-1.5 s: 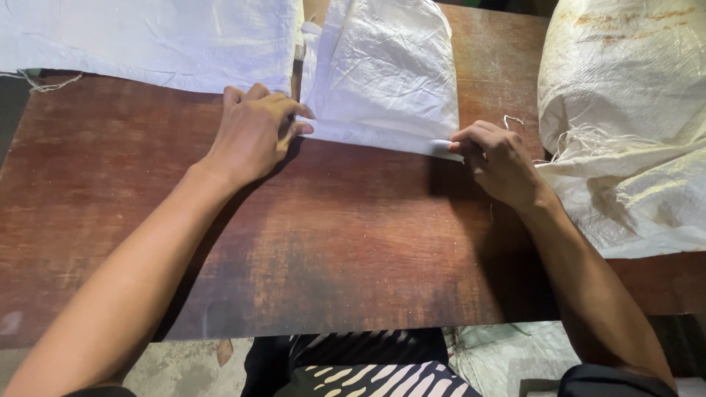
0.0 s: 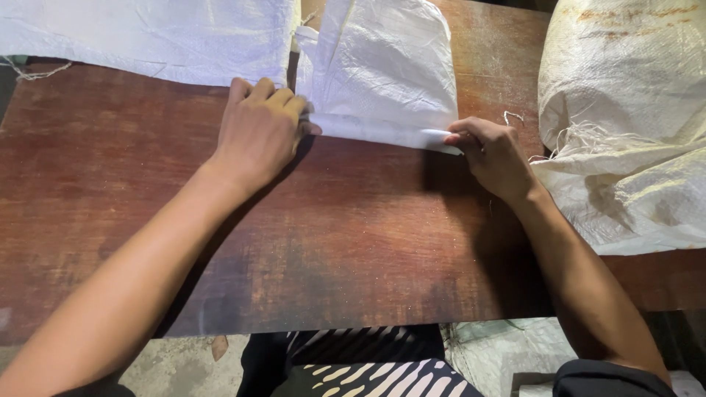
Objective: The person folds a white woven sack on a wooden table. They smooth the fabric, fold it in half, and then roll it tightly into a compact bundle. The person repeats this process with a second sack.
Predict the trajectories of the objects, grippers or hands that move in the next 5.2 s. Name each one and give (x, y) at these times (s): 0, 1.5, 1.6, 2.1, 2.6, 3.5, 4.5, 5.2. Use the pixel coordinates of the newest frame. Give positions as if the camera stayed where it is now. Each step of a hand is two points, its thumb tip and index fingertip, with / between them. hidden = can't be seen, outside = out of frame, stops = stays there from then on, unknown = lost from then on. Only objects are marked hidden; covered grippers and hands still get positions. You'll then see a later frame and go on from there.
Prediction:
white woven sack: (378, 79) (377, 88) (375, 90) (378, 90) (380, 97) (376, 114) (379, 125) (381, 139)
left hand: (312, 123)/(298, 110) (310, 117)/(301, 119) (311, 113)/(299, 121) (314, 107)/(288, 98) (303, 107)/(298, 101) (316, 114)/(294, 104) (323, 122)/(301, 124) (346, 161)/(321, 116)
right hand: (450, 135)/(449, 130) (450, 144)/(457, 123) (443, 154)/(454, 125) (442, 143)/(445, 134) (449, 136)/(452, 135) (443, 156)/(443, 131) (445, 157)/(436, 121) (441, 142)/(436, 132)

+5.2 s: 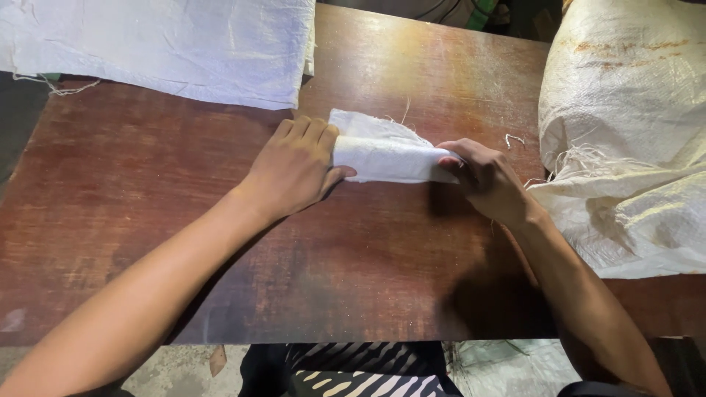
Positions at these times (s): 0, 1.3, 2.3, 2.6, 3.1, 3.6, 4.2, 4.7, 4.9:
white woven sack: (386, 154) (382, 174) (385, 179) (382, 186) (423, 220) (575, 272) outside outside outside
large stuffed printed sack: (629, 135) (629, 135) (629, 135) (629, 135) (629, 135) (675, 83) (688, 128) (692, 138) (693, 142)
left hand: (353, 175)/(330, 131) (336, 189)/(336, 145) (346, 192)/(335, 156) (343, 194)/(347, 153) (371, 220)/(389, 175) (602, 221)/(634, 115) (687, 119)/outside unknown
right hand: (443, 157)/(439, 149) (425, 198)/(424, 168) (412, 213)/(415, 155) (423, 205)/(409, 166) (466, 247)/(449, 208) (632, 320)/(631, 285) outside outside outside

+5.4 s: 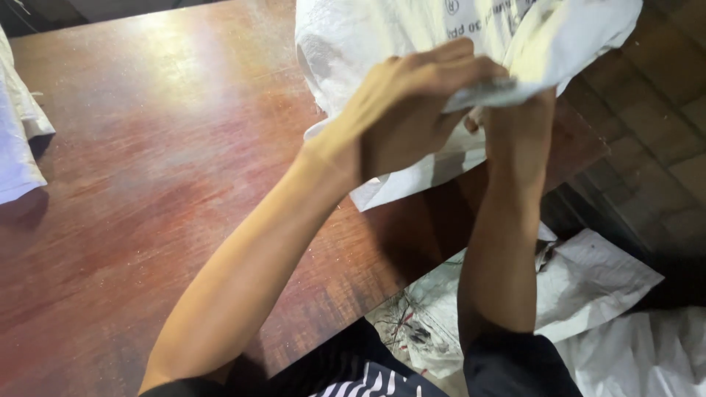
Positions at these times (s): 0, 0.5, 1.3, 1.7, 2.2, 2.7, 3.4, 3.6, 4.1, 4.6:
white woven sack: (17, 143) (17, 143) (17, 143) (17, 143) (17, 143) (17, 143) outside outside (39, 195) (56, 203)
large stuffed printed sack: (447, 50) (431, 41) (373, 27) (355, 33) (162, 145) stops
left hand: (465, 96)/(500, 67) (465, 127)/(511, 112) (473, 100)/(465, 73) (466, 108)/(474, 74) (240, 181)/(221, 104) (24, 185)/outside (127, 232)/(112, 188) (152, 249)/(151, 207) outside outside
right hand: (500, 68)/(494, 58) (513, 29)/(510, 26) (534, 90)/(530, 81) (530, 51)/(528, 43) (478, 83)/(473, 70) (254, 263)/(218, 232) (200, 181)/(169, 127) (203, 192)/(172, 174) (238, 152)/(249, 144) (299, 92)/(304, 36)

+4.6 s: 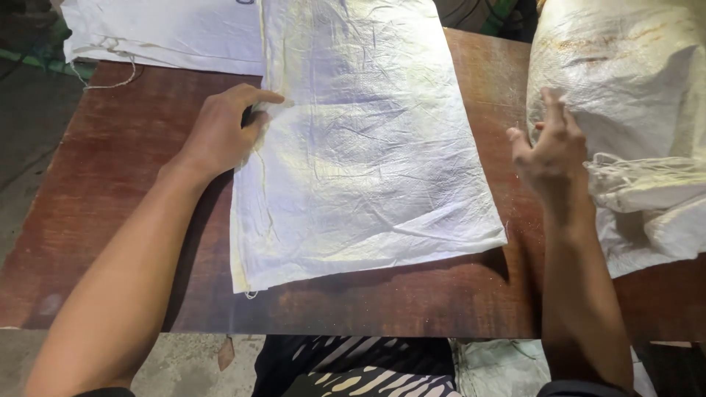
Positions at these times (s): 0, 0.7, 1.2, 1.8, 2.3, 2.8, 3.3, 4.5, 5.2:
white woven sack: (364, 138) (382, 161) (374, 168) (379, 174) (364, 168) (361, 168) (369, 169) (369, 168) (375, 164)
left hand: (267, 118)/(280, 97) (266, 139)/(289, 114) (279, 127)/(266, 97) (283, 104)/(273, 101) (257, 87)/(246, 72) (272, 111)/(263, 107) (296, 151)/(255, 82) (244, 128)/(277, 110) (263, 127)/(271, 115)
right hand: (516, 130)/(546, 90) (483, 151)/(471, 143) (440, 177)/(445, 149) (435, 171)/(444, 168) (461, 150)/(460, 144) (449, 173)/(447, 146) (447, 170)/(449, 142) (495, 157)/(471, 144) (483, 153)/(477, 142)

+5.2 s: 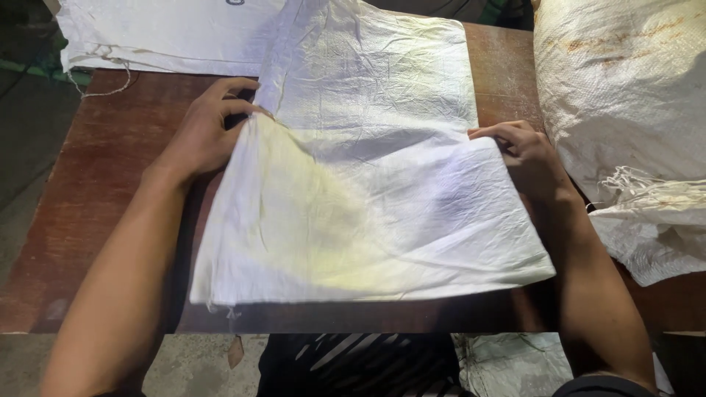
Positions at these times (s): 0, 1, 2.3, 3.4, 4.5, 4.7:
white woven sack: (370, 160) (361, 85) (385, 129) (398, 97) (381, 92) (380, 95)
left hand: (257, 126)/(265, 114) (255, 118)/(233, 110) (282, 128)/(266, 63) (329, 182)/(338, 149) (386, 179)/(382, 170) (375, 161)/(374, 141)
right hand: (481, 146)/(474, 135) (488, 145)/(480, 126) (418, 211)/(415, 189) (442, 164)/(443, 143) (429, 188)/(415, 178) (421, 192)/(417, 183)

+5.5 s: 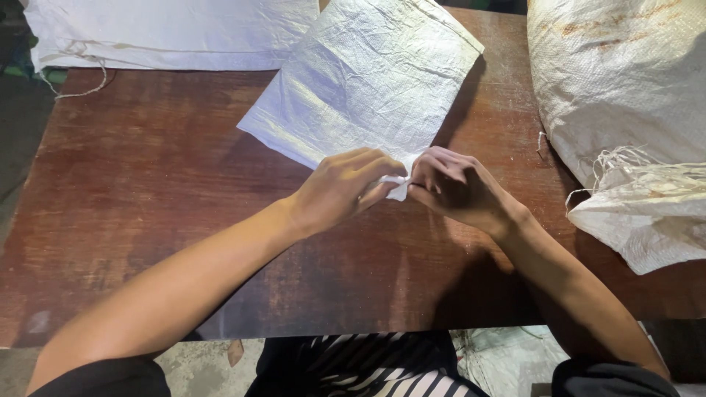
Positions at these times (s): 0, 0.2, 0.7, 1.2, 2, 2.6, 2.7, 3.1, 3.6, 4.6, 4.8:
white woven sack: (366, 90) (365, 91) (369, 101) (371, 99) (368, 102) (366, 102) (364, 98) (359, 101) (362, 104) (415, 121) (414, 120)
left hand: (396, 190)/(402, 172) (394, 189)/(396, 163) (274, 144)/(272, 87) (263, 134)/(271, 106) (251, 129)/(256, 109) (252, 146)/(280, 113) (250, 145)/(278, 112) (258, 153)/(270, 116) (269, 139)/(262, 117) (334, 187)/(356, 168) (340, 185)/(356, 162)
right hand: (410, 193)/(421, 184) (400, 212)/(406, 170) (418, 180)/(421, 179) (412, 190)/(408, 186) (400, 212)/(417, 220) (397, 218)/(407, 215) (397, 214)/(405, 211) (428, 156)/(427, 126) (411, 173)/(406, 145) (374, 240)/(356, 215) (371, 250)/(354, 233)

